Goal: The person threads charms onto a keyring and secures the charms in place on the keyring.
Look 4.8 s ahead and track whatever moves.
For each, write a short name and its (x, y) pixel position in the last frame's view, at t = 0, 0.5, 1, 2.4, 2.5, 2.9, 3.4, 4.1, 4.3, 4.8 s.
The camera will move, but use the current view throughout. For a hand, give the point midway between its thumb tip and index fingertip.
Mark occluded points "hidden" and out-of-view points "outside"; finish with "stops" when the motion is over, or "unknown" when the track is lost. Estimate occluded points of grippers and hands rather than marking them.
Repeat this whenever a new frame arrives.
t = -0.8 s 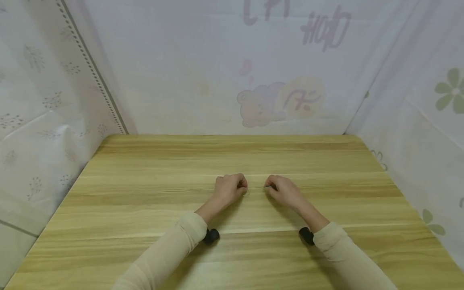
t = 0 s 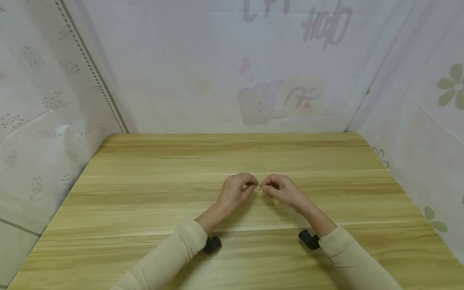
small green charm: (276, 188) (273, 198) hidden (274, 200) (275, 197) (276, 188) stops

